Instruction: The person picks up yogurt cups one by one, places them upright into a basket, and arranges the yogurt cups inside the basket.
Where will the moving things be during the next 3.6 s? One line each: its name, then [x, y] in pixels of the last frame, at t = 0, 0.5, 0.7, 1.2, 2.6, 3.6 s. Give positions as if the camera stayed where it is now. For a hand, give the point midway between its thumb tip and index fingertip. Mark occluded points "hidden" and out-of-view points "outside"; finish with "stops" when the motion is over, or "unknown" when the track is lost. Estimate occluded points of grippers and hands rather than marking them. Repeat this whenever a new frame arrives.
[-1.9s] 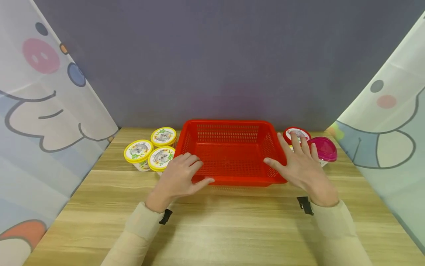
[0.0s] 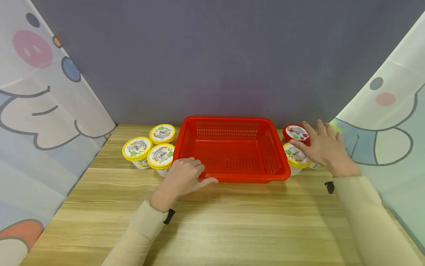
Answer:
yogurt cup with magenta domed lid: [317, 153] [318, 151] [319, 151] [319, 151] [322, 137] [304, 120]
right hand: [302, 131] [309, 133] [310, 136] [311, 140] [322, 122] [304, 100]

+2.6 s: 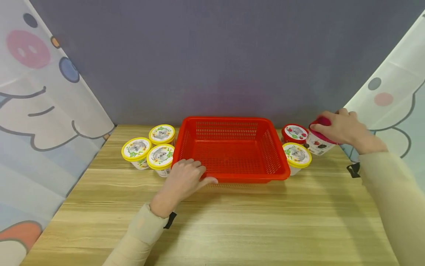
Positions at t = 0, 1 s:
yogurt cup with magenta domed lid: [321, 137] [304, 120]
right hand: [322, 122] [303, 100]

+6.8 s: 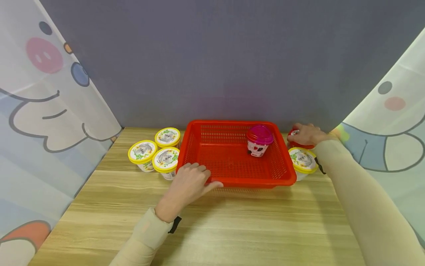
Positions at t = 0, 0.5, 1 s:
yogurt cup with red-rimmed lid: [301, 139] [303, 135] [303, 130]
right hand: [295, 134] [299, 128] [297, 120]

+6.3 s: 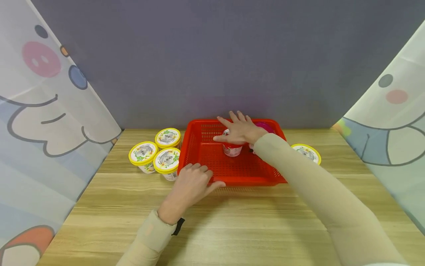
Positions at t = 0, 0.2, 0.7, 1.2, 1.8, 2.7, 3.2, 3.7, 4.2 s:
right hand: [216, 127] [219, 124] [236, 120] [262, 124] [292, 133] [301, 151] [296, 156] stops

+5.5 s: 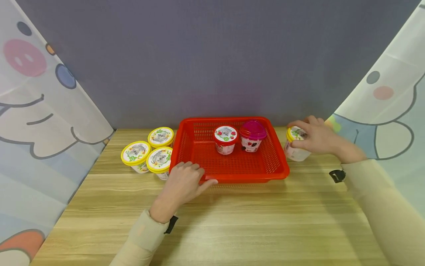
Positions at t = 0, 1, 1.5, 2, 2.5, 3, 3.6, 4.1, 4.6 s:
yogurt cup with yellow-rimmed lid: [299, 143] [295, 137] [284, 138] [275, 141] [268, 144] [263, 149] [258, 155] [256, 158] [255, 160]
right hand: [292, 135] [289, 129] [278, 130] [269, 134] [262, 138] [255, 142] [251, 150] [247, 154] [247, 155]

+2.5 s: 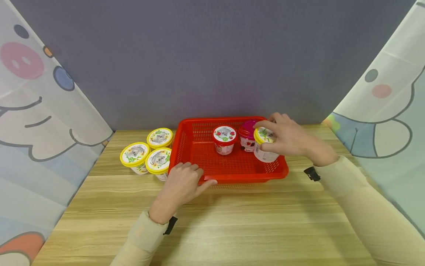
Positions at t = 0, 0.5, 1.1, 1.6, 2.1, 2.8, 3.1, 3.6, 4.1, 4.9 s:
yogurt cup with yellow-rimmed lid: [267, 144] [261, 149] [257, 154] [255, 158] stops
right hand: [260, 138] [254, 142] [250, 150] [246, 154] [246, 155] [245, 158] [244, 160] [242, 160] [242, 157] [249, 154]

